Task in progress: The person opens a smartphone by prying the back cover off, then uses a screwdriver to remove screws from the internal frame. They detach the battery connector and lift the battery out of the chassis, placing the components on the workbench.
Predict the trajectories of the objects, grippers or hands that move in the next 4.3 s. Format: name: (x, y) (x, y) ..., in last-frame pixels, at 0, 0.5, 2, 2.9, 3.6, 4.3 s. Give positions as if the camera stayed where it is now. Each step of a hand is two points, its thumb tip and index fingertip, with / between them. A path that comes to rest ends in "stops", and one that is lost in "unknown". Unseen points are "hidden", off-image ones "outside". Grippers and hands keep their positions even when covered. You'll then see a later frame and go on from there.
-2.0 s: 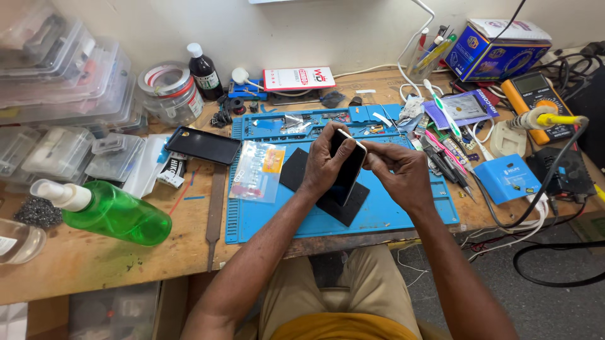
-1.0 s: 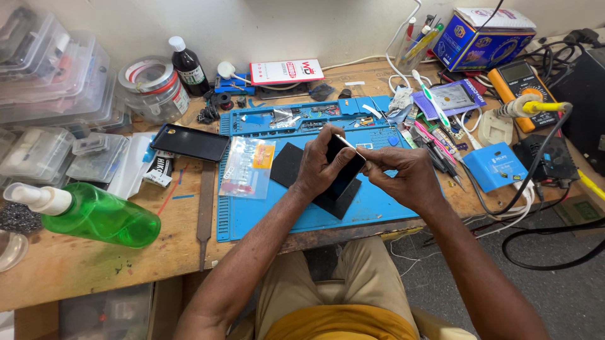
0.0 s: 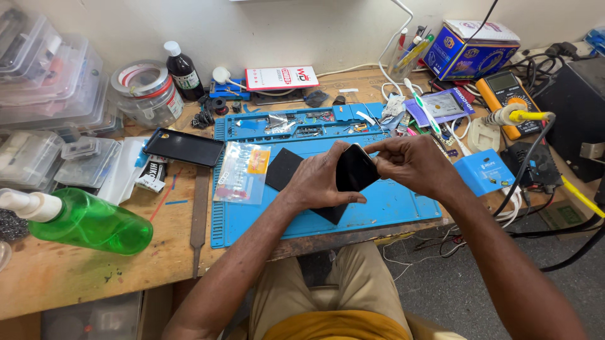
smartphone with black screen and yellow-printed battery: (354, 170) (344, 178) (334, 202) (333, 203) (321, 211) (306, 207)
left hand: (365, 200)/(350, 150) (335, 195)/(345, 163) (332, 211)/(323, 186) (330, 214)/(321, 188) (318, 224)/(308, 195) (308, 216)/(290, 161)
right hand: (376, 163)/(367, 150) (372, 177)/(365, 165) (365, 211)/(350, 201) (365, 213)/(348, 198) (338, 213)/(327, 204) (313, 199)/(303, 189)

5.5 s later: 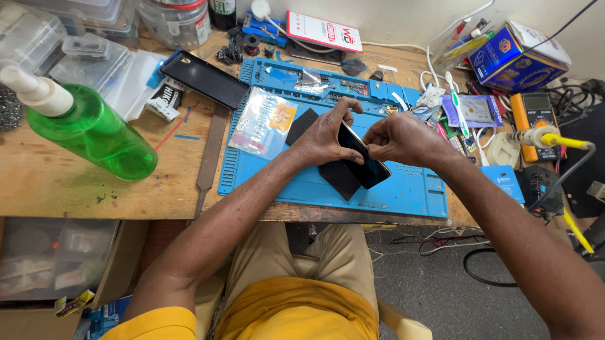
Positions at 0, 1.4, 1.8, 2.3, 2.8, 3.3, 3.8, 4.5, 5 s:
smartphone with black screen and yellow-printed battery: (361, 155) (368, 161) (377, 134) (394, 143) (393, 164) (395, 175) (391, 170) (391, 174) (369, 150)
left hand: (362, 165)/(360, 111) (375, 169)/(362, 102) (384, 153)/(374, 111) (395, 161)/(394, 116) (398, 185)/(405, 139) (396, 197)/(403, 153) (383, 195)/(402, 155) (378, 196)/(404, 160) (369, 156)/(374, 134)
right hand: (371, 154)/(365, 147) (387, 190)/(379, 171) (370, 170)/(374, 143) (391, 173)/(389, 147) (425, 173)/(425, 145) (418, 172)/(416, 150) (424, 170)/(416, 157) (410, 179)/(399, 169) (416, 193)/(407, 179)

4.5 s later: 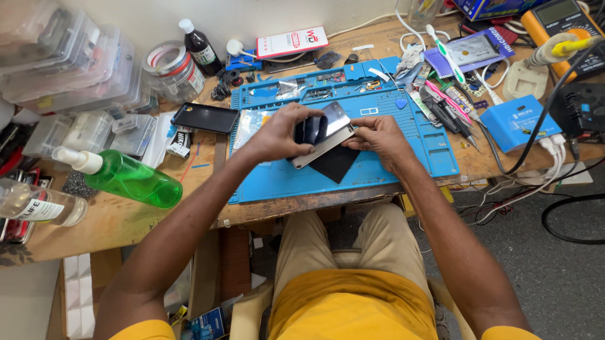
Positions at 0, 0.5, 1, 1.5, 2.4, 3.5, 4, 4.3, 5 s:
smartphone with black screen and yellow-printed battery: (317, 129) (295, 115) (292, 118) (290, 113) (276, 81) (299, 98) (341, 114) (371, 115) (330, 146)
white phone back cover: (325, 147) (329, 146) (330, 147) (326, 143) (328, 136) (336, 85) stops
black rectangular pad: (325, 156) (325, 156) (325, 156) (325, 156) (325, 156) (325, 156) (325, 156) (323, 141) (329, 158)
left hand: (312, 152)/(324, 114) (287, 120)/(300, 102) (271, 117)/(294, 115) (264, 111)/(285, 110) (245, 75)/(270, 73) (279, 85)/(290, 82) (277, 92)/(279, 81) (289, 146)/(298, 104) (307, 161)/(313, 121)
right hand: (354, 130)/(345, 125) (367, 141)/(361, 132) (367, 138)/(361, 119) (340, 142)/(333, 109) (335, 152)/(332, 106) (322, 92)/(332, 71) (359, 102)/(359, 94) (382, 119)/(389, 100) (363, 141)/(365, 126)

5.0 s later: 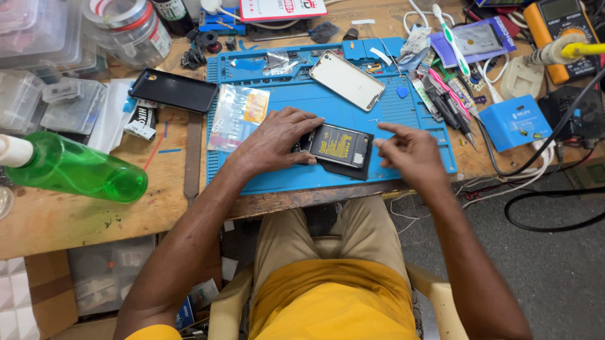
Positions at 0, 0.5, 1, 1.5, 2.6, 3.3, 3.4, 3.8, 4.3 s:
smartphone with black screen and yellow-printed battery: (333, 145) (330, 141) (326, 130) stops
black rectangular pad: (326, 157) (327, 150) (319, 137) stops
dark precision screwdriver: (458, 116) (458, 116) hidden hidden (450, 67) (325, 86) (324, 87) (314, 89) (309, 83)
left hand: (314, 169)/(322, 120) (311, 166)/(306, 118) (314, 169)/(316, 129) (291, 170)/(284, 131) (295, 154)/(290, 93) (293, 150)/(284, 89) (293, 150)/(283, 89) (294, 151)/(285, 92) (307, 96)/(315, 69)
right hand: (377, 147)/(379, 128) (390, 162)/(392, 144) (465, 91)/(463, 78) (450, 97)/(463, 101) (468, 49)/(457, 50) (310, 95)/(319, 53) (310, 96)/(318, 54) (299, 99)/(301, 58) (300, 92)/(294, 60)

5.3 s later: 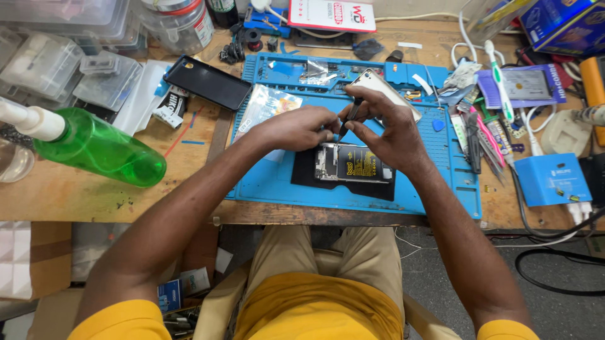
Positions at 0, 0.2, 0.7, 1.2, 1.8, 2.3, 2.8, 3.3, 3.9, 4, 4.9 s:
smartphone with black screen and yellow-printed battery: (354, 163) (354, 163) (354, 167) (343, 143) (341, 136) (337, 141) stops
black rectangular pad: (343, 171) (343, 171) (348, 171) (336, 142) (335, 137) (328, 145) stops
dark precision screwdriver: (349, 118) (387, 111) (382, 150) (371, 128) (369, 126) (364, 128) (336, 109) (331, 108) (323, 107) (318, 109) (319, 104)
left hand: (334, 141)/(338, 133) (328, 141)/(335, 135) (317, 186)/(327, 148) (311, 169)/(313, 132) (307, 159)/(310, 126) (319, 149)/(330, 129) (314, 138)/(315, 117) (307, 144)/(310, 120) (307, 144)/(309, 122) (307, 145)/(309, 122) (319, 132)/(333, 85)
right hand: (350, 127)/(349, 89) (384, 119)/(407, 72) (371, 200)/(374, 154) (363, 172)/(363, 137) (358, 166)/(360, 133) (347, 144)/(366, 92) (322, 119)/(337, 84) (320, 118)/(334, 85) (312, 119)/(324, 86) (309, 117)/(316, 85) (322, 118)/(319, 83)

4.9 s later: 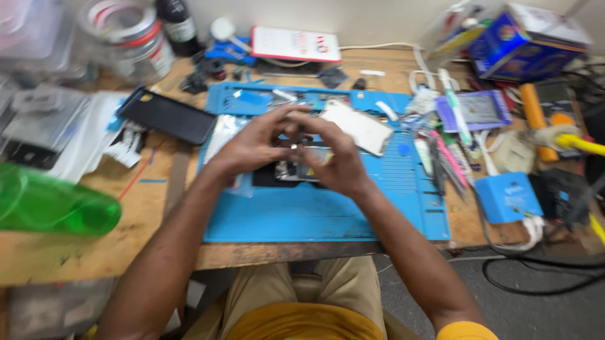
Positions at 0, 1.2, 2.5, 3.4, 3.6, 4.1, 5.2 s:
dark precision screwdriver: (298, 135) (306, 138) (328, 121) (391, 96) (337, 123) (315, 124) (307, 123)
left hand: (299, 162)/(310, 113) (301, 157)/(304, 126) (300, 158)/(294, 152) (330, 129)/(332, 119) (296, 177)/(297, 142) (291, 193)/(289, 149) (297, 135)/(305, 98)
right hand: (301, 148)/(297, 114) (300, 150)/(305, 107) (314, 140)/(344, 86) (374, 104)/(433, 69) (327, 131)/(349, 93) (307, 133)/(319, 97) (298, 138)/(309, 94)

